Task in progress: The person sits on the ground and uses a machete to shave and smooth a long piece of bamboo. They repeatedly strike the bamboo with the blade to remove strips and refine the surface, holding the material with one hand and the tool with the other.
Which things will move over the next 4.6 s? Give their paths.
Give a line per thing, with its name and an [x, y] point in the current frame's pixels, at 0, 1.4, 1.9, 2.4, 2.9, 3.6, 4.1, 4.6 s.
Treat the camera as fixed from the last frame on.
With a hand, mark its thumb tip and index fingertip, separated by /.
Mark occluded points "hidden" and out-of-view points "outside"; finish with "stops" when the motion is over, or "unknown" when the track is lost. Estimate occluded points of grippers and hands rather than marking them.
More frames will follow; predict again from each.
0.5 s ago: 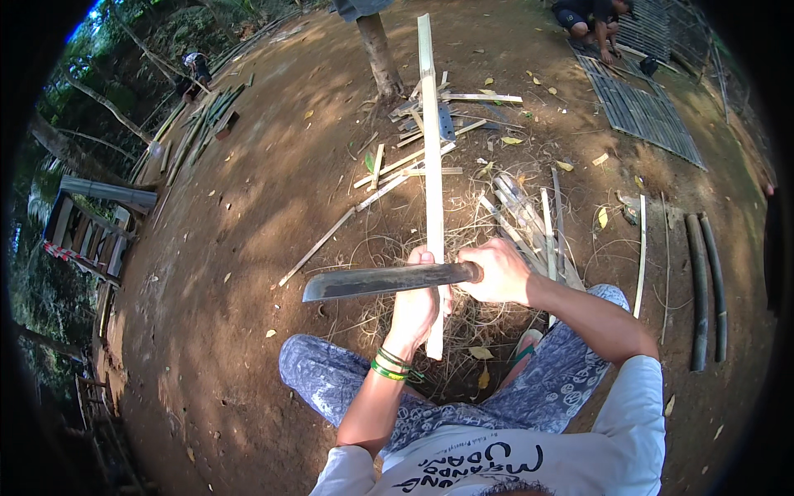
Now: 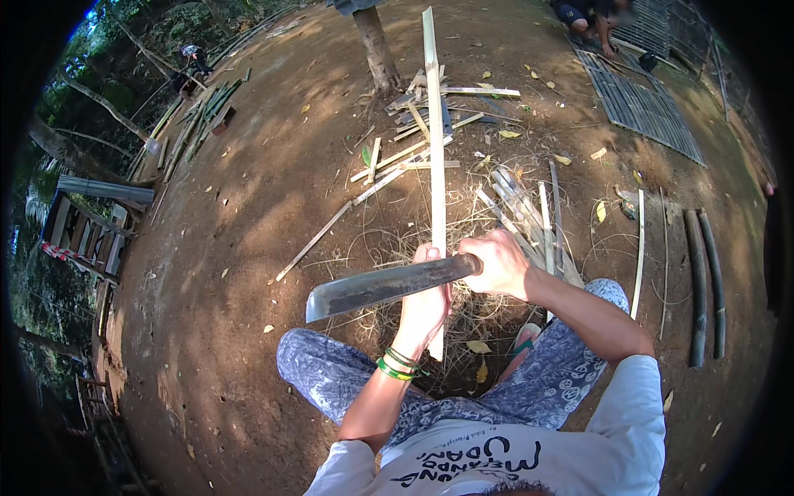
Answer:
machete: [397, 283] [439, 194] [445, 213] [467, 132] [395, 290] [400, 273] [408, 279] [440, 192]
long pale bamboo strip: [438, 184] [421, 255] [417, 285] [394, 238] [402, 198] [403, 210] [410, 222] [423, 250]
left hand: [434, 249]/[447, 261] [399, 347]/[416, 354] [386, 380]/[404, 389] [384, 335]/[398, 339] [411, 290]/[417, 285] [409, 305]/[416, 312] [414, 320]/[421, 324] [410, 358]/[416, 356]
right hand: [466, 267]/[469, 260] [501, 216]/[505, 212] [506, 209]/[508, 205] [507, 185]/[517, 187] [466, 279]/[464, 260] [477, 254]/[479, 245] [481, 245]/[486, 236] [501, 218]/[507, 217]

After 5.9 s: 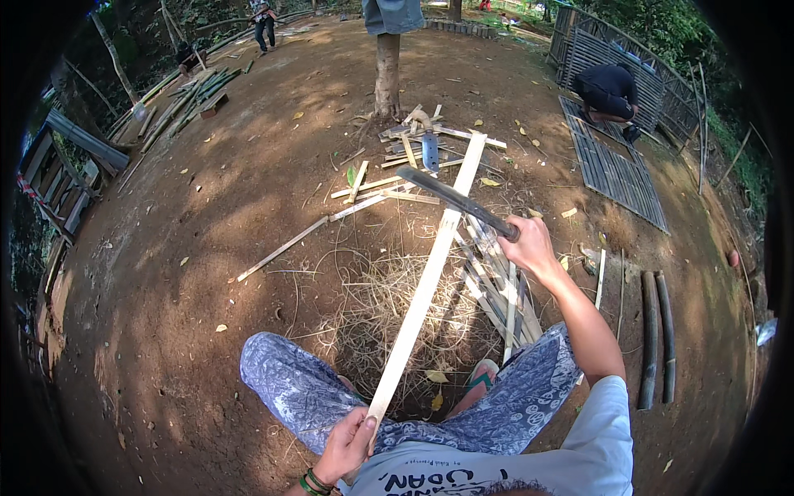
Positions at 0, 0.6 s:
machete: [462, 202] [493, 163]
right hand: [500, 242]/[502, 235] [523, 217]/[526, 222]

